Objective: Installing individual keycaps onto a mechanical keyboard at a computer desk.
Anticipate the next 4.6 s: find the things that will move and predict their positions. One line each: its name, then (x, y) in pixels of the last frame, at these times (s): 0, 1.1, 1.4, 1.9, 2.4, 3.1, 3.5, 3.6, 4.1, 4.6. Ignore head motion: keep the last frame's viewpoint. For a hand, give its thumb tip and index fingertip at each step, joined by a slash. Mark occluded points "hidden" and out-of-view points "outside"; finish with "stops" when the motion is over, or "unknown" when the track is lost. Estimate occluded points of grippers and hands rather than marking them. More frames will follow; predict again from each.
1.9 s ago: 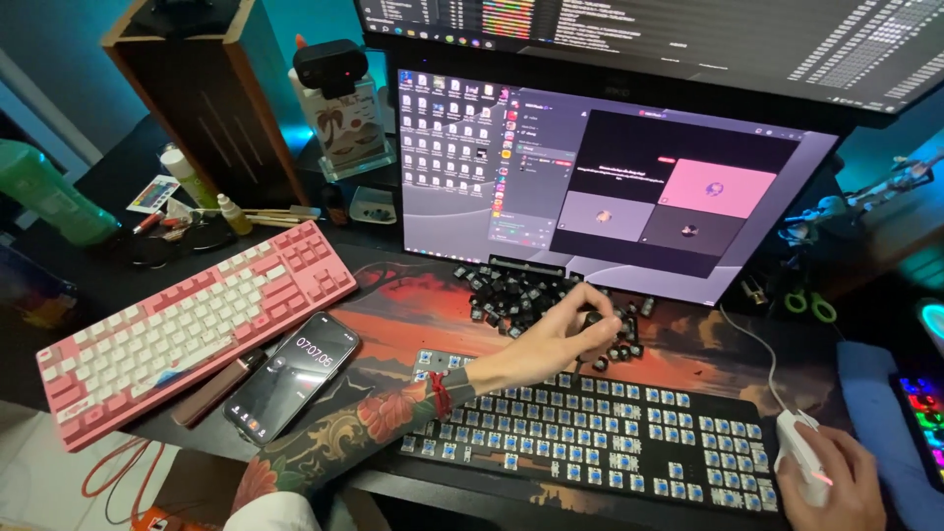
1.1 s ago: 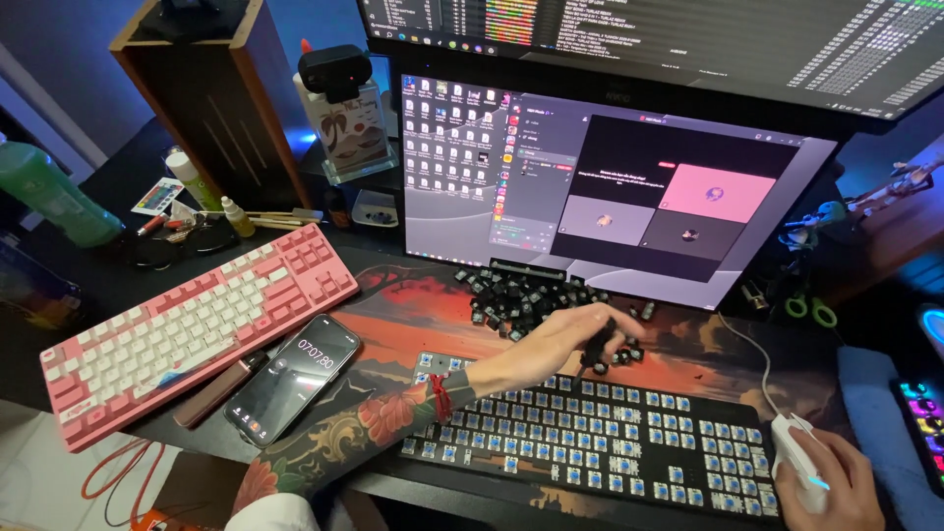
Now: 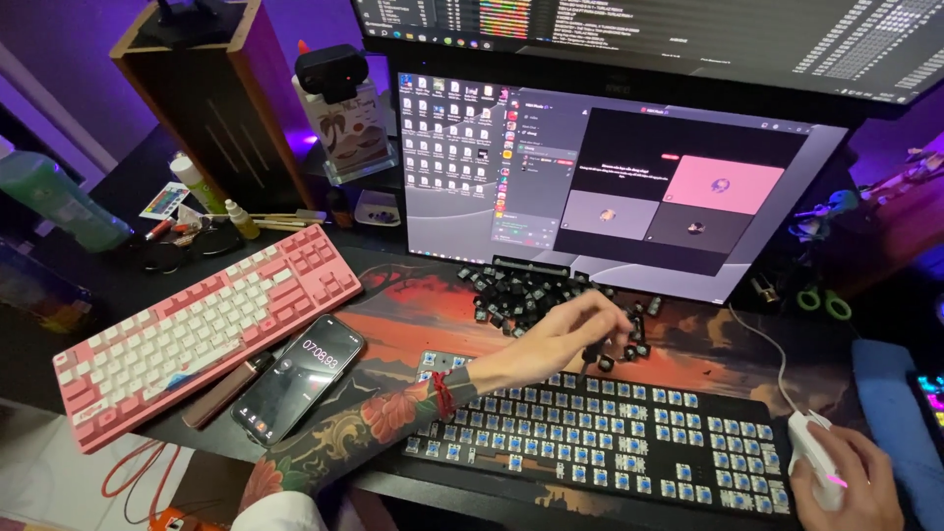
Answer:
black-handled screwdriver: (593, 351) (594, 349) (591, 339) (596, 347) (624, 341) (705, 366) (698, 369) (689, 358) (681, 374) (670, 343)
white wired mouse: (817, 459) (816, 458) (816, 457) (822, 458) (837, 464) stops
left hand: (610, 319)/(625, 327) (610, 316)/(640, 338) (615, 328)/(612, 332) (618, 329)/(626, 330) (634, 352)/(664, 329) (579, 505)/(617, 375) (552, 491)/(603, 376) (549, 491)/(596, 376) stops
right hand: (805, 458)/(808, 426) (802, 464)/(807, 428) (802, 464)/(806, 427) (809, 465)/(815, 431) (630, 390)/(653, 315) (696, 363)/(697, 341) (674, 360)/(685, 347) (685, 356)/(675, 334) (721, 344)/(681, 325) (664, 342)/(688, 310)

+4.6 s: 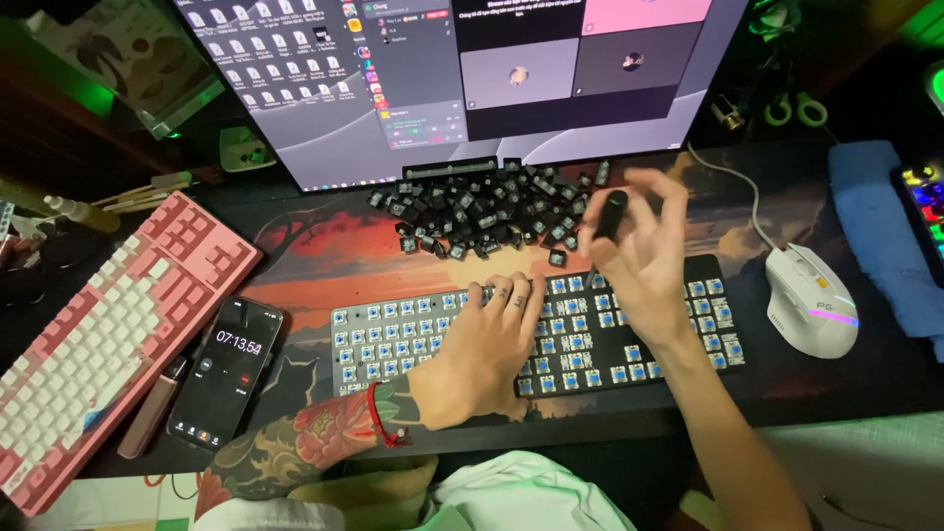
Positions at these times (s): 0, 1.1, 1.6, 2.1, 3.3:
black-handled screwdriver: (606, 229) (630, 232) (621, 222) (611, 229) (620, 233)
right hand: (597, 233)/(624, 179) (676, 195)/(618, 202) (627, 219)/(622, 199) (616, 223)/(628, 179) (645, 222)/(617, 184)

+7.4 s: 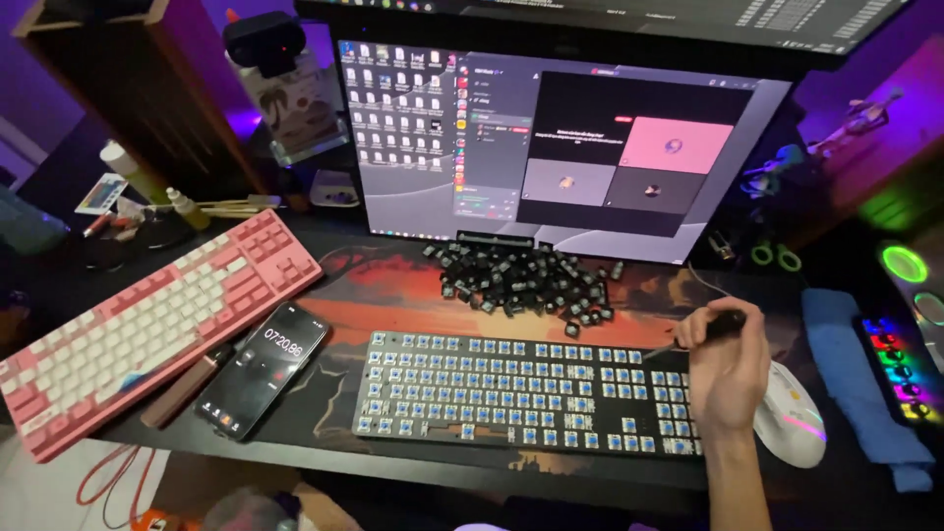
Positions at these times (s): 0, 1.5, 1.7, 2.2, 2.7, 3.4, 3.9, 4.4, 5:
black-handled screwdriver: (705, 330) (700, 332) (690, 338) (721, 366) (698, 357) (706, 371) (695, 360) (684, 356) (671, 341)
right hand: (761, 312)/(716, 307) (751, 317)/(703, 311) (723, 318)/(721, 318) (746, 362)/(707, 362) (716, 350)/(684, 356) (694, 345)/(692, 335) (750, 336)/(694, 352) (729, 329)/(668, 359) (672, 346)/(660, 326)

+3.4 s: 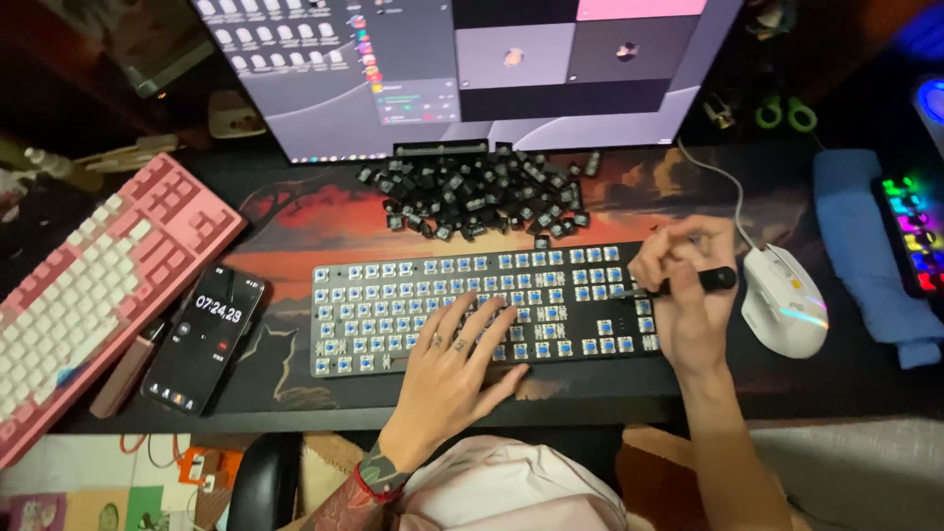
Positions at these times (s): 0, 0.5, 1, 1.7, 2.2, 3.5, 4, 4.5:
black-handled screwdriver: (690, 283) (678, 271) (664, 268) (647, 255) (638, 270) (605, 279) (602, 280) (606, 268)
left hand: (526, 367)/(513, 311) (519, 366)/(507, 300) (519, 368)/(512, 305) (596, 338)/(645, 270) (619, 279)/(647, 264) (625, 305)/(613, 275) (626, 308)/(606, 278) (635, 288)/(635, 261)
right hand: (675, 257)/(674, 241) (744, 237)/(677, 261) (719, 229)/(646, 273) (651, 255)/(639, 231) (626, 280)/(619, 248) unknown

